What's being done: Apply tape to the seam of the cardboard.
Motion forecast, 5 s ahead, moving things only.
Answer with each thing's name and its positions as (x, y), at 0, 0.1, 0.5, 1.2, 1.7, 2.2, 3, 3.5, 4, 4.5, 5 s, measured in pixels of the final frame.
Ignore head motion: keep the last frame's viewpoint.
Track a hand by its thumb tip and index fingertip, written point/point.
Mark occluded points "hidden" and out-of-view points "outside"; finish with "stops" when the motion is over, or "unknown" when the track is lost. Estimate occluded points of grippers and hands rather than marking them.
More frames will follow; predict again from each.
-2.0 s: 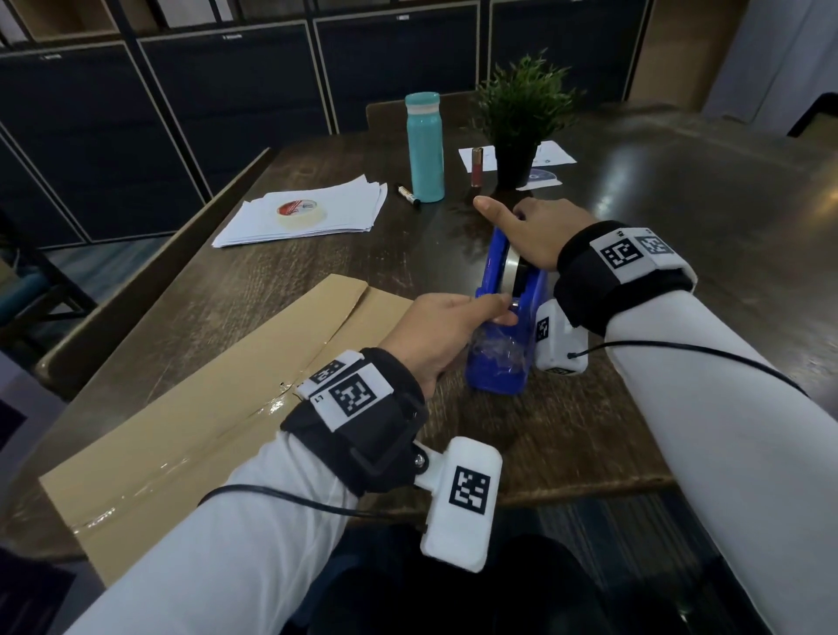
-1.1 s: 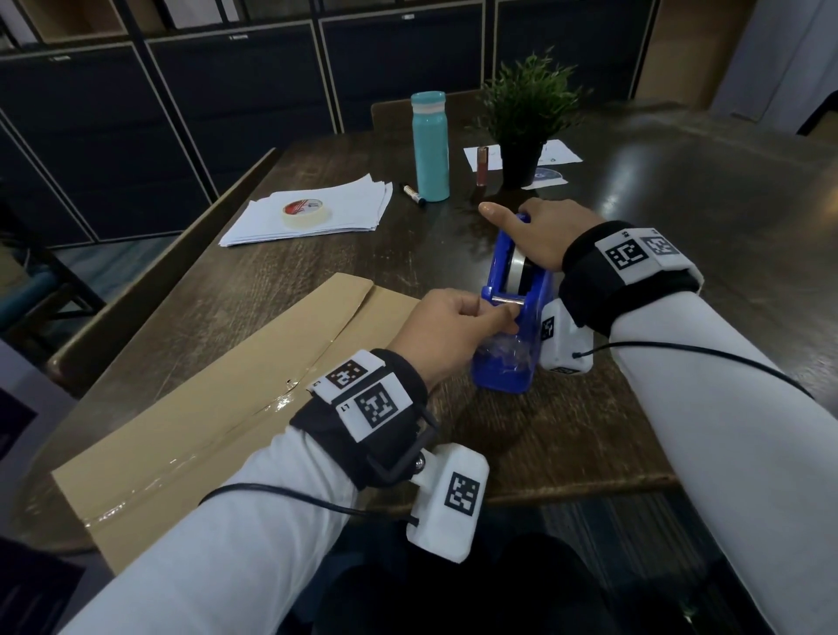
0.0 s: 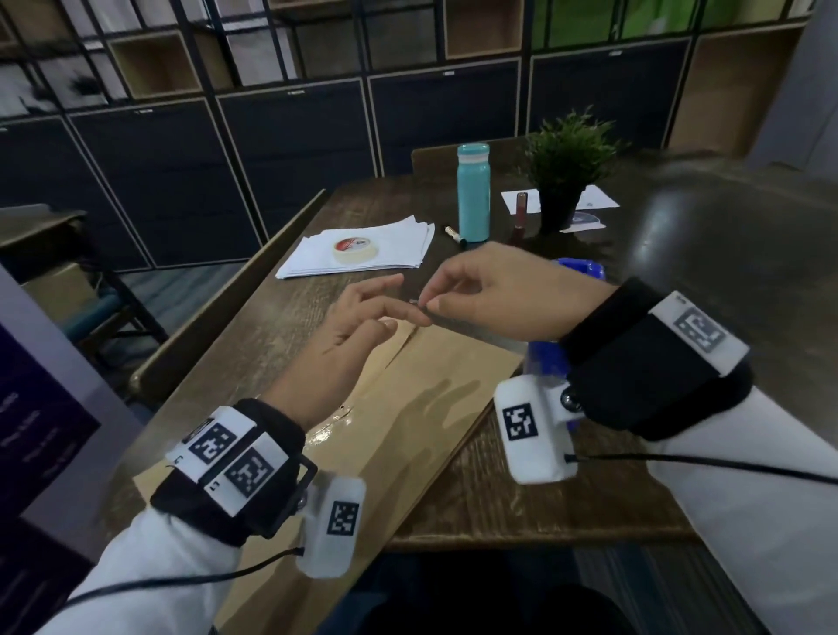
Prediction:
strip of clear tape: (422, 308) (418, 313) (407, 315) (380, 308) (383, 343) (372, 362) (374, 368) stops
left hand: (391, 324)/(427, 324) (383, 327)/(422, 327) (374, 330)/(414, 332) (348, 307)/(376, 314) (346, 412)/(356, 374) (326, 432)/(346, 381) (330, 431)/(354, 373) (332, 430)/(359, 371) (332, 430)/(357, 372) (333, 431)/(357, 374) (313, 398)/(369, 366)
right hand: (428, 297)/(418, 306) (421, 304)/(408, 315) (405, 303)/(403, 312) (390, 296)/(393, 301) (398, 312)/(402, 323) (386, 333)/(388, 339) (379, 352)/(400, 344) (379, 357)/(400, 345) (378, 357)/(396, 355) (378, 359)/(396, 355) (378, 361)/(395, 348)

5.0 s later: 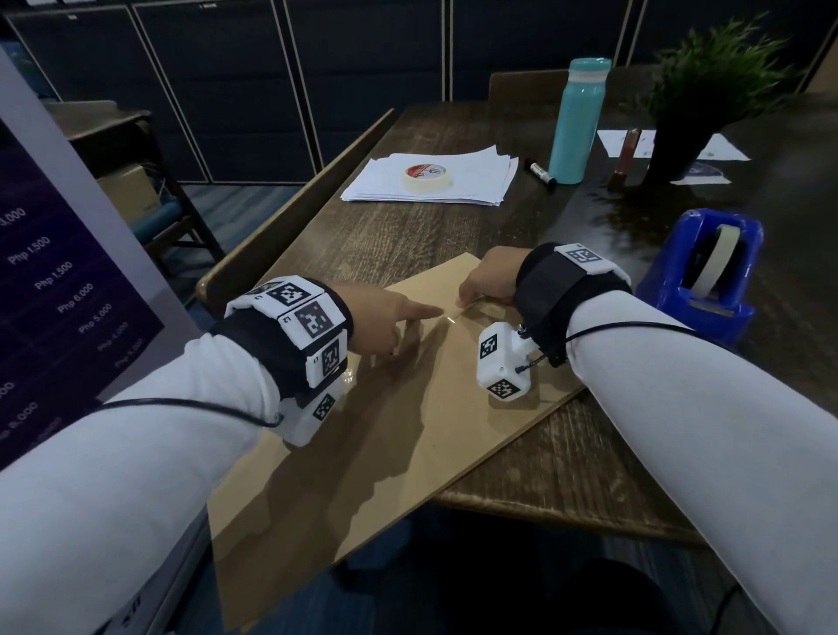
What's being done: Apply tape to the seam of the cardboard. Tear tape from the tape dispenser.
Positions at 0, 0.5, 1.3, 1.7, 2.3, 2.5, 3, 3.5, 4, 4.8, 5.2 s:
left hand: (384, 332)/(446, 307) (409, 348)/(437, 320) (411, 351)/(439, 319) (403, 354)/(457, 320) (405, 338)/(440, 327) (410, 337)/(443, 326) (413, 332)/(443, 329) (414, 329)/(443, 330) (416, 327)/(443, 329) (684, 253)/(666, 274) (702, 262)/(692, 302)
right hand: (457, 302)/(473, 291) (460, 300)/(477, 288) (458, 304)/(485, 304) (463, 307)/(487, 298) (432, 325)/(485, 296) (434, 320)/(486, 294) unknown

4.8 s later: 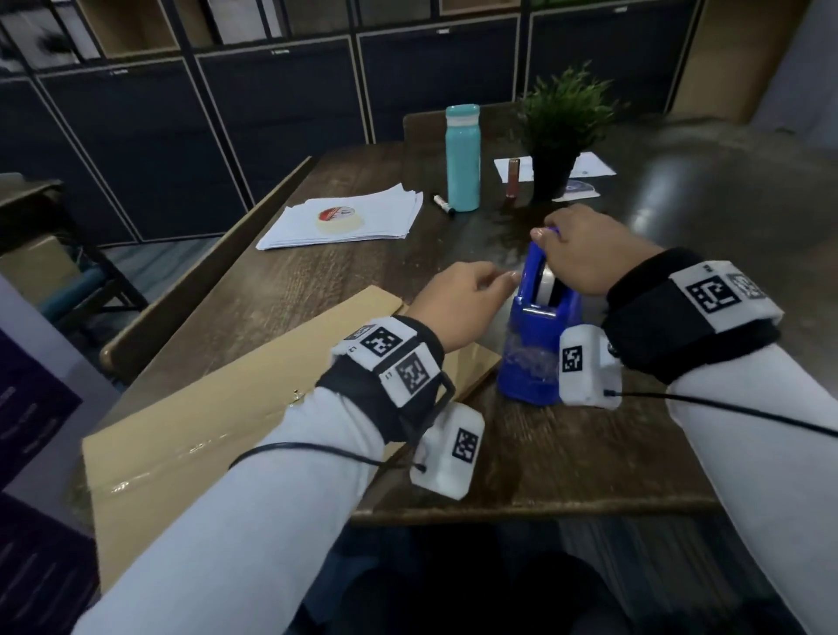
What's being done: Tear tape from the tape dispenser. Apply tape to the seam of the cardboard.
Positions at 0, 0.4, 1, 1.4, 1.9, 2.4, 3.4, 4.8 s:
strip of clear tape: hidden hidden hidden (541, 305) (538, 319) (537, 321) (470, 315) (359, 276)
left hand: (515, 269)/(514, 286) (533, 274)/(537, 307) (543, 256)/(541, 280) (544, 294)/(541, 312) (541, 318)/(539, 336) (541, 321)/(528, 339) (461, 306)/(474, 325) (338, 298)/(365, 286)
right hand: (534, 227)/(549, 245) (519, 223)/(561, 267) (515, 224)/(559, 248) (513, 216)/(562, 263) (510, 218)/(564, 264) (508, 219)/(561, 266) (519, 220)/(554, 215) (359, 248)/(359, 257)

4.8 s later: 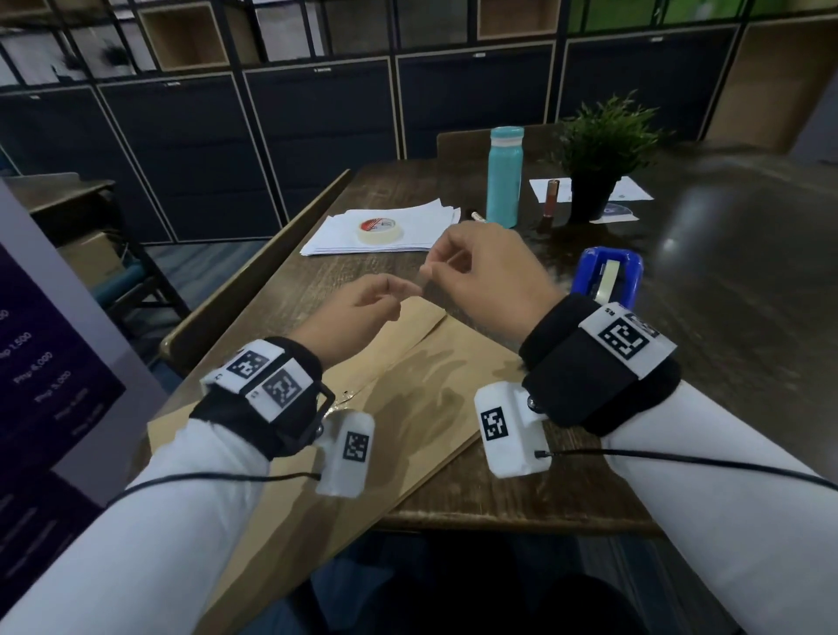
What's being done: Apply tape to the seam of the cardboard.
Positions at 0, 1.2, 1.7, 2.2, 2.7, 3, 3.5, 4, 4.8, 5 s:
strip of clear tape: (423, 284) (415, 344) (411, 347) (409, 347) (408, 348) (413, 350) (418, 346) stops
left hand: (400, 304)/(425, 294) (363, 350)/(395, 358) (359, 350)/(395, 357) (357, 353)/(393, 359) (358, 350)/(393, 358) (361, 358)/(404, 351) (382, 365)/(419, 341) (388, 378)/(411, 355) (388, 381)/(408, 360) (391, 382)/(405, 362)
right hand: (428, 258)/(427, 266) (421, 328)/(426, 331) (420, 333)/(433, 328) (422, 333)/(437, 326) (420, 339)/(437, 331) (422, 338)/(440, 329) stops

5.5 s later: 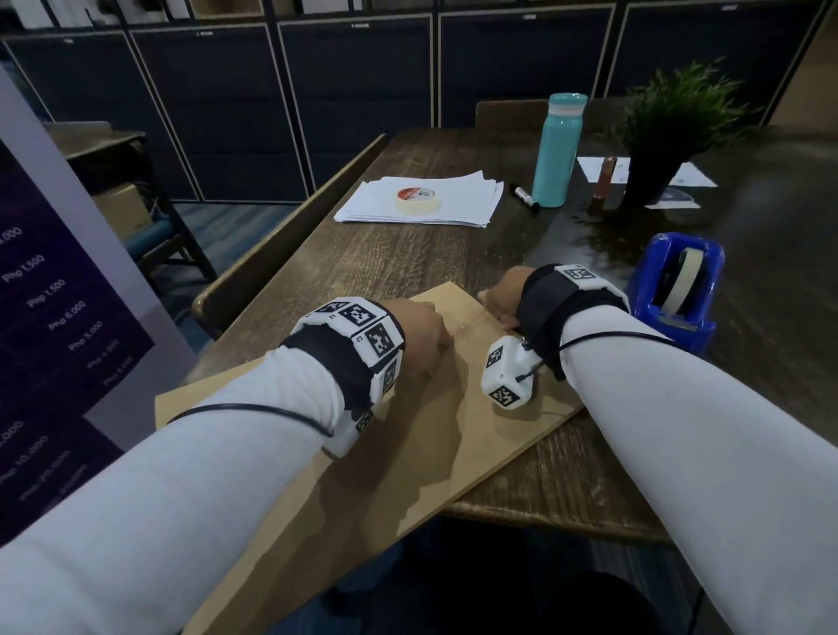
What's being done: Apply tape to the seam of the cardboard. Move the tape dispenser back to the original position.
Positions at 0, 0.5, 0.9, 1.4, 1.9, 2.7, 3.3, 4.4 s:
blue tape dispenser: (674, 295) (674, 295) (674, 295) (674, 295) (674, 295) (674, 295) (674, 295) (618, 253)
flat brown cardboard: (356, 412) (358, 404) (361, 397) (365, 387) (365, 384) (351, 373) (343, 387) (343, 387)
left hand: (434, 352)/(444, 345) (435, 354)/(444, 348) (436, 354)/(450, 346) (439, 344)/(440, 341) (450, 336)/(442, 331) (455, 341)/(457, 337) (563, 283)/(554, 292) (622, 265)/(614, 234)
right hand: (481, 303)/(496, 307) (455, 334)/(501, 311) (452, 327)/(491, 312) (485, 327)/(481, 325) (487, 323)/(480, 316) (503, 320)/(507, 320) (598, 272)/(620, 213) (638, 232)/(624, 238)

